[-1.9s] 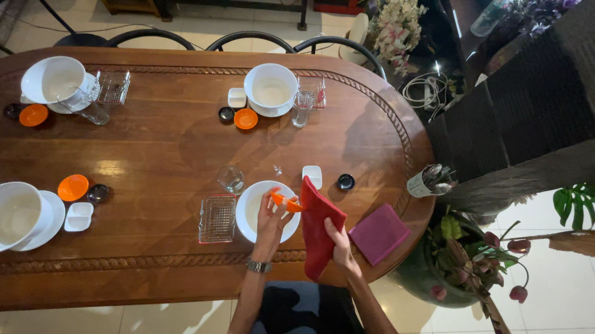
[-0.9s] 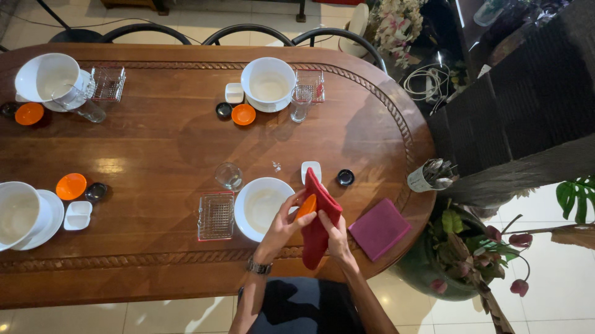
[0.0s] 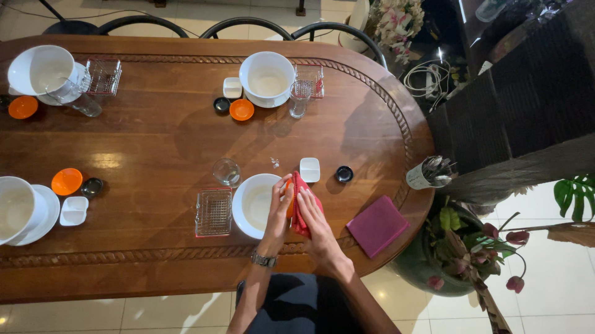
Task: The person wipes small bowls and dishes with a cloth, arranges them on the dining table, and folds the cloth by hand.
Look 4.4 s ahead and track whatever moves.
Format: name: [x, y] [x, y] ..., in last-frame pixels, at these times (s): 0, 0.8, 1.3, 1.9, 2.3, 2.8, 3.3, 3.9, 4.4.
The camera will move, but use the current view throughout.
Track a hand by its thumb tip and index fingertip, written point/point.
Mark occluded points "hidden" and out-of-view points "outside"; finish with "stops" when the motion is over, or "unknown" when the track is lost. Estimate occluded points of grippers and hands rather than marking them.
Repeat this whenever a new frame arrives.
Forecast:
left hand: [288, 188]/[290, 175] [292, 190]/[296, 175] [293, 195]/[296, 177] [296, 195]/[302, 178] [293, 193]/[301, 182] [294, 198]/[300, 179] [293, 195]/[304, 180] [285, 192]/[299, 179] [281, 192]/[296, 180]
right hand: [309, 230]/[299, 195] [314, 231]/[304, 194] [313, 229]/[307, 191] [309, 228]/[308, 192] [309, 231]/[307, 195] [307, 230]/[306, 193] [311, 230]/[308, 194] [314, 219]/[311, 184] [309, 218]/[304, 188]

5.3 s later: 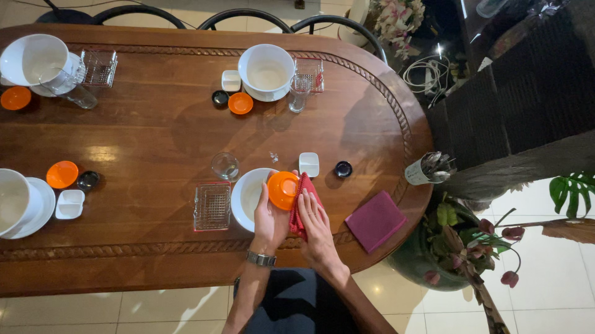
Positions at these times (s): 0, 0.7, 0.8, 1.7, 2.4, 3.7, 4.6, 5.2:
small orange bowl: [284, 190] [294, 190] [293, 187] [325, 191] [300, 190] [294, 167] [287, 155] [286, 150]
red cloth: [302, 204] [311, 216] [305, 209] [328, 193] [313, 219] [312, 196] [340, 214] [359, 205]
left hand: [262, 184]/[278, 170] [283, 190]/[286, 172] [284, 189]/[284, 171] [304, 189]/[309, 174] [274, 192]/[273, 184] [288, 180]/[293, 166] [277, 150]/[279, 155] [299, 161]/[295, 148]
right hand: [308, 234]/[302, 195] [310, 222]/[308, 187] [311, 229]/[306, 193] [330, 210]/[329, 177] [313, 216]/[314, 183] [312, 212]/[300, 192] [346, 207]/[342, 196] [355, 196]/[361, 190]

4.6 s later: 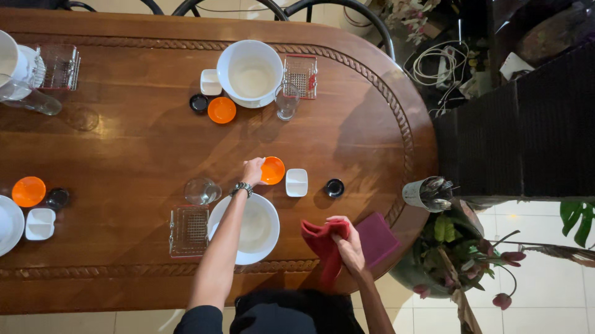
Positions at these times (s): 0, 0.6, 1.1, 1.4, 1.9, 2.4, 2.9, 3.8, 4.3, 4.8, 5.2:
red cloth: [324, 243] [346, 235] [352, 234] [349, 236] [317, 233] [288, 228] [284, 246] [280, 237] [276, 251] [280, 239] [281, 237]
small black dish: [335, 188] [335, 188] [333, 192] [324, 208] [294, 245] [259, 230] [260, 223] [258, 214] [254, 221] [257, 224] [260, 223]
left hand: [264, 156]/[267, 160] [288, 170]/[284, 155] [333, 203]/[331, 183] [330, 216]/[323, 185] [300, 249]/[297, 215] [269, 233]/[265, 205] [268, 224]/[269, 199] [267, 219]/[265, 191] [264, 226]/[258, 199] [266, 228]/[263, 201] [269, 226]/[265, 201]
right hand: [333, 235]/[329, 223] [343, 224]/[351, 217] [353, 222]/[359, 216] [350, 225]/[353, 215] [312, 233]/[316, 219] [288, 247]/[278, 222] [276, 244]/[272, 225] [277, 239]/[269, 214] [278, 234]/[274, 216] [278, 234]/[275, 221] [274, 238]/[274, 222]

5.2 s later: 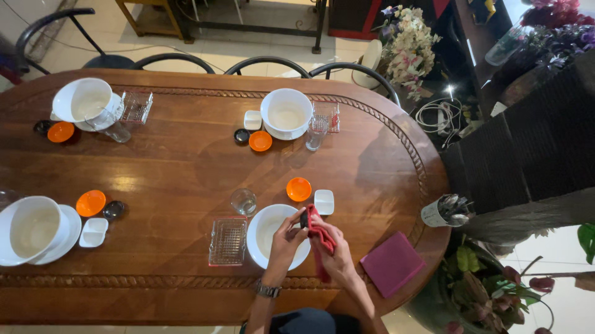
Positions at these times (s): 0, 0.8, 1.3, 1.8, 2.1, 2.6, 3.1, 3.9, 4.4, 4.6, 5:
red cloth: [320, 238] [322, 241] [319, 245] [327, 237] [325, 255] [325, 257] [322, 258] [322, 237] [321, 262] [319, 262] [347, 230]
small black dish: [304, 220] [302, 220] [302, 225] [305, 225] [309, 227] [307, 226] [305, 224] [307, 227] [306, 226] [305, 229] [308, 231]
left hand: [308, 230]/[304, 209] [304, 232]/[299, 208] [305, 238]/[301, 213] [307, 237]/[303, 214] [311, 240]/[308, 215] [310, 240]/[306, 216] [309, 238]/[305, 214] [310, 241]/[305, 217] [308, 243]/[303, 216] [307, 244]/[304, 218] [305, 235]/[309, 217]
right hand: [314, 239]/[314, 223] [317, 239]/[312, 229] [315, 242]/[310, 230] [327, 250]/[315, 237] [322, 239]/[317, 230] [322, 243]/[318, 234] [321, 242]/[318, 233] [323, 243]/[317, 228] [324, 240]/[323, 235] [322, 241]/[322, 234] [330, 245]/[321, 231]

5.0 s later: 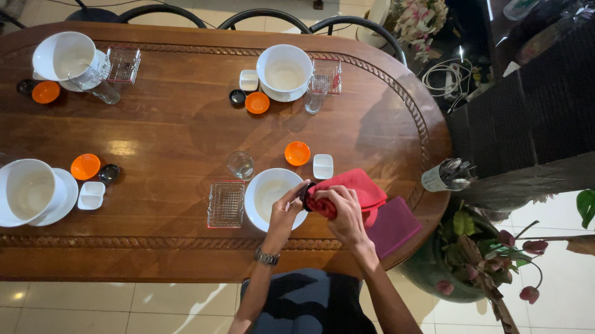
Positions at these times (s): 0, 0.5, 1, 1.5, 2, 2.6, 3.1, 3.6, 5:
red cloth: [346, 195] [338, 193] [327, 217] [326, 223] [342, 224] [350, 206] [353, 209] [341, 195] [350, 192]
small black dish: [307, 197] [308, 203] [305, 192] [302, 195] [313, 205] [323, 197] [326, 193] [322, 193] [324, 201]
left hand: [304, 200]/[308, 183] [298, 195]/[312, 196] [306, 202]/[305, 183] [305, 204]/[300, 185] [320, 213]/[307, 195] [334, 205]/[317, 188] [335, 203]/[321, 185] [327, 202]/[316, 183] [321, 202]/[320, 187]
right hand: [329, 210]/[319, 196] [323, 210]/[319, 197] [324, 209]/[320, 199] [322, 211]/[319, 203] [335, 214]/[330, 209] [351, 207]/[337, 199] [347, 198]/[343, 194] [351, 202]/[335, 189] [347, 206]/[337, 195]

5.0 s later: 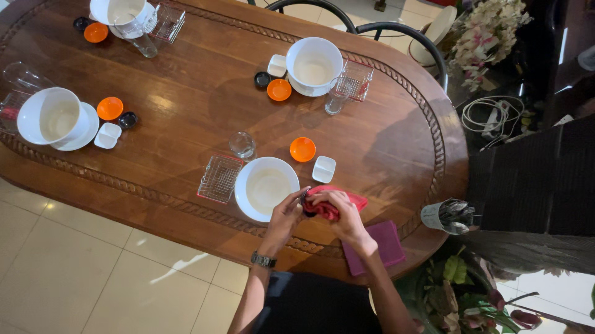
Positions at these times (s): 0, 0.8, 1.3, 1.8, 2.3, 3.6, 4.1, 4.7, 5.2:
red cloth: [332, 202] [329, 213] [328, 210] [338, 216] [330, 211] [330, 208] [335, 219] [334, 221] [333, 223]
small black dish: [306, 203] [312, 201] [310, 199] [307, 194] [316, 195] hidden [325, 205] [321, 201] [314, 194]
left hand: [302, 204]/[308, 188] [313, 213]/[310, 190] [309, 207]/[311, 186] [303, 199]/[295, 178] [316, 205]/[312, 185] [321, 205]/[320, 184] [328, 218]/[326, 190] [318, 215]/[318, 199] [316, 205]/[307, 184]
right hand: [325, 215]/[317, 202] [331, 214]/[328, 204] [332, 218]/[322, 205] [339, 207]/[337, 191] [327, 216]/[326, 186] [327, 225]/[325, 195] [336, 223]/[332, 187] [332, 221]/[327, 189] [333, 229]/[330, 198]

